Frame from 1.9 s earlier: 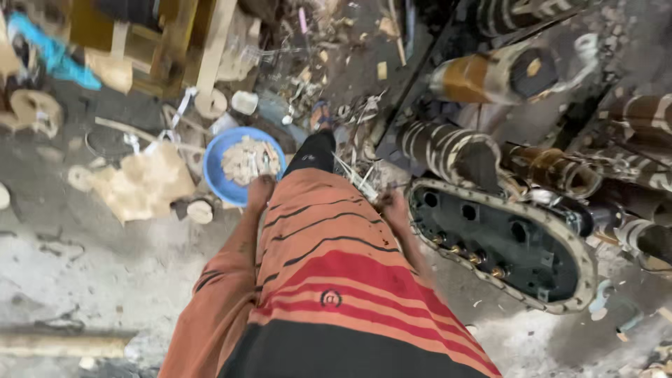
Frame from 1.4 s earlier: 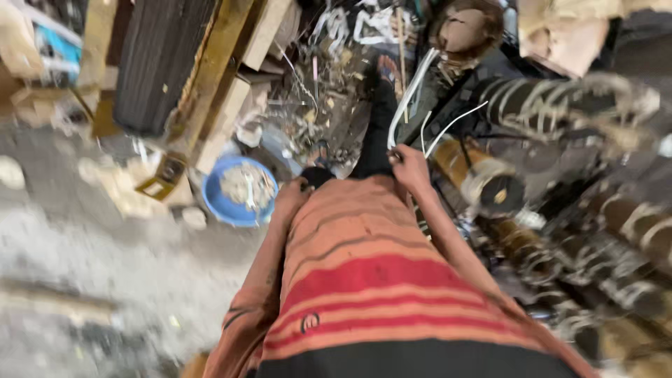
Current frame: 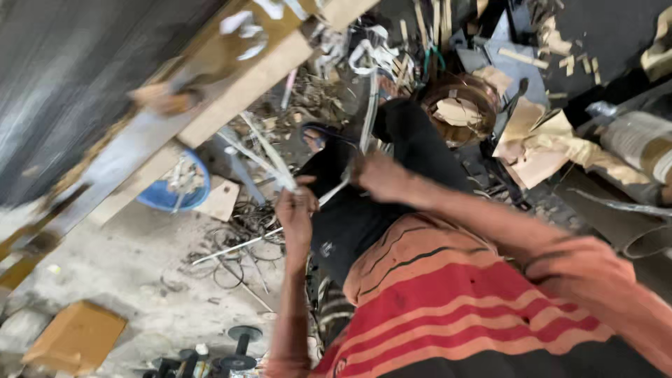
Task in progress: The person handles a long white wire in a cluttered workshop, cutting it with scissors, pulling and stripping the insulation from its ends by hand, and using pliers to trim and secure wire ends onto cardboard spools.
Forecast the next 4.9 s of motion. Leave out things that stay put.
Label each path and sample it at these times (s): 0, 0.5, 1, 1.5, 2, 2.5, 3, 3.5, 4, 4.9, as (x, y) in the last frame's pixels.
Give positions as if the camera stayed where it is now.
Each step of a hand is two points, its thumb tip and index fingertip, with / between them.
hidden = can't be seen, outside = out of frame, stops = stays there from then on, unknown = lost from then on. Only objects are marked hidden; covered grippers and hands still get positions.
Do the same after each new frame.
bundle of long white wire sleeving: (315, 200) (312, 96) (300, 88) (265, 100) (229, 128) (224, 154) (276, 150) stops
large black-handled scissors: hidden hidden (425, 45) (425, 45) (425, 45) (466, 18) (386, 57) (388, 58) (386, 61) (379, 80)
left hand: (307, 186)/(311, 181) (307, 110)/(306, 107) (278, 90)/(277, 78) (297, 132)/(298, 127) (264, 150)/(264, 150) (265, 181)/(263, 179) (339, 102)/(338, 95) (326, 103)/(315, 92) (341, 89)/(341, 86) (337, 87)/(332, 83)
right hand: (371, 186)/(364, 181) (361, 79)/(361, 75) (381, 66)/(382, 59) (423, 70)/(427, 60) (424, 55)/(436, 46) (463, 34)/(468, 17) (412, 62)/(405, 51) (410, 63)/(408, 59) (409, 74)/(407, 61) (395, 104)/(401, 88)

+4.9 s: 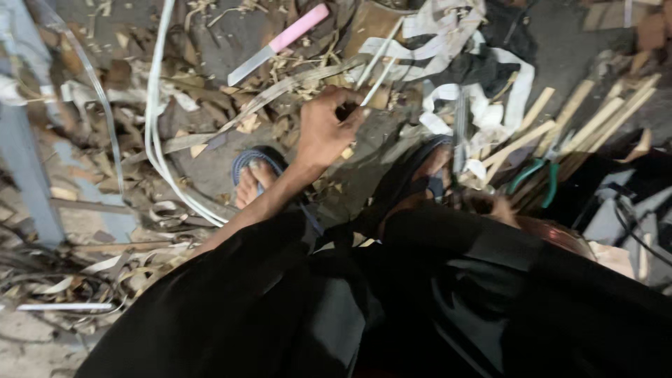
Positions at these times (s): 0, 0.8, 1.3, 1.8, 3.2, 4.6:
bundle of long white wire sleeving: (163, 168) (161, 176) (171, 163) (175, 156) (176, 141) (186, 172)
large black-handled scissors: (461, 152) (428, 147) (458, 87) (441, 88) (386, 149) (400, 144)
left hand: (364, 111)/(359, 98) (364, 78)/(360, 66) (370, 136)/(371, 137) (378, 154)/(376, 155) (359, 112)/(362, 115) (374, 120)/(373, 123)
right hand: (447, 205)/(467, 183) (403, 221)/(406, 193) (415, 139)/(427, 122) (395, 128)/(417, 114) (391, 196)/(399, 181) (416, 195)/(425, 161)

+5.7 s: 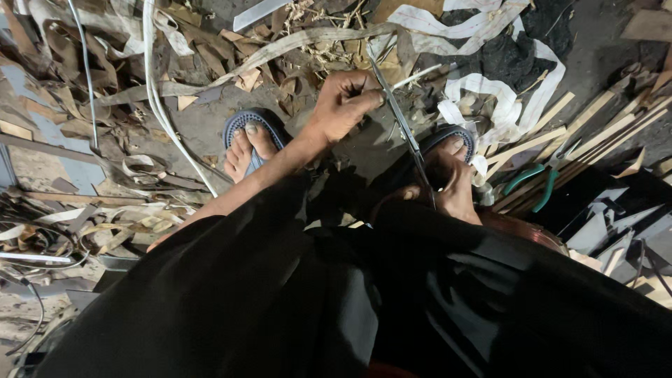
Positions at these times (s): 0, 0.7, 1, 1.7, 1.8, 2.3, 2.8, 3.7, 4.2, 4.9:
bundle of long white wire sleeving: (168, 129) (169, 130) (170, 97) (180, 60) (178, 59) (170, 77) (172, 133) (172, 129) (181, 136) (177, 127)
large black-handled scissors: (410, 139) (426, 108) outside hidden outside outside hidden (516, 166) (426, 169) (425, 181)
left hand: (377, 100)/(370, 107) (386, 152)/(391, 143) (376, 142)/(365, 140) (357, 132)/(355, 129) (355, 135)/(355, 128) (353, 133)/(357, 113) (376, 124)/(382, 125) (345, 89)/(350, 88) (357, 104)/(362, 103) (356, 109)/(353, 112)
right hand: (404, 192)/(424, 172) (405, 143)/(428, 128) (409, 150)/(415, 133) (419, 127)/(420, 103) (412, 128)/(411, 104) (387, 124)/(396, 103) (395, 122)/(416, 107) (452, 145)/(443, 142) (413, 188)/(425, 160) (402, 180)/(412, 156)

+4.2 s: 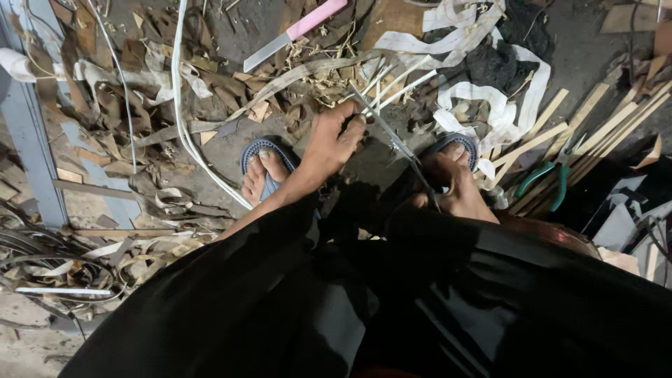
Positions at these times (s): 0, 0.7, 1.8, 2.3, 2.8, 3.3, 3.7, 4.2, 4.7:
bundle of long white wire sleeving: (194, 152) (190, 147) (192, 152) (194, 154) (194, 148) (208, 59) stops
large black-handled scissors: (405, 150) (396, 152) (390, 157) (391, 112) (458, 79) (522, 51) (564, 55) stops
left hand: (358, 119)/(363, 119) (358, 124)/(356, 128) (358, 133)/(363, 141) (389, 159)/(397, 124) (343, 139)/(351, 138) (373, 120)/(369, 104) (356, 121)/(364, 98) (342, 86)/(344, 71) (502, 93)/(525, 78)
right hand: (423, 196)/(433, 167) (411, 188)/(418, 163) (399, 200)/(413, 175) (404, 156)/(413, 142) (447, 119)/(466, 105) (503, 114)/(523, 96) (430, 99)/(446, 79) (451, 99)/(449, 76) outside

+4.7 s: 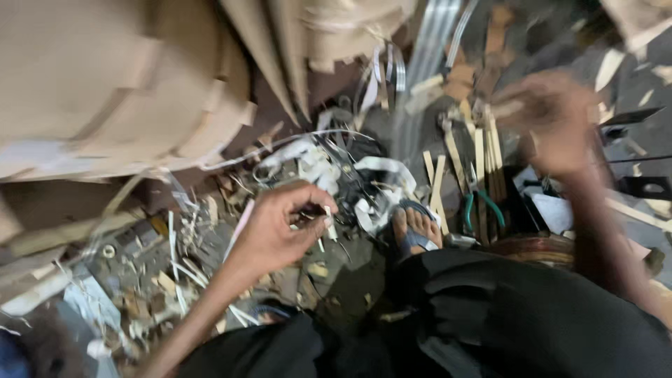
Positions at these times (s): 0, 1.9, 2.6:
short white sleeve piece: (330, 223) (426, 106) (436, 84)
right hand: (495, 112)/(492, 100) (416, 81)/(425, 83) (432, 57)/(450, 47)

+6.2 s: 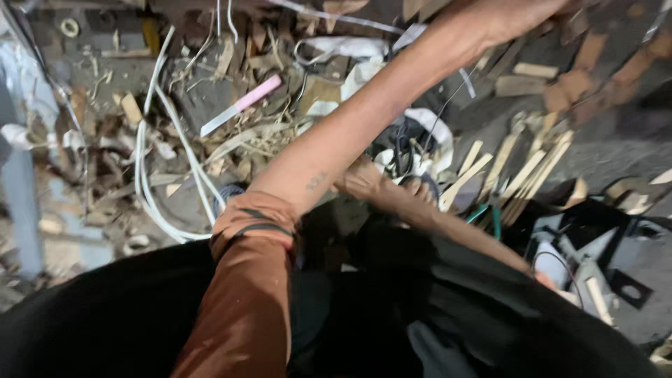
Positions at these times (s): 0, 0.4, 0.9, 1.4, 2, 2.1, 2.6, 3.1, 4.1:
short white sleeve piece: hidden (514, 105) (534, 51) (515, 53) (503, 60) (501, 59) (517, 23) outside outside
left hand: outside outside/(597, 5) outside outside outside outside outside outside/(534, 3) outside
right hand: (335, 170)/(324, 153) (520, 101)/(513, 107) (540, 43)/(533, 39) (529, 40)/(517, 42) (519, 37)/(500, 46) (517, 39)/(500, 44) (541, 11)/(516, 15) (529, 21)/(494, 33) (544, 13)/(505, 25)

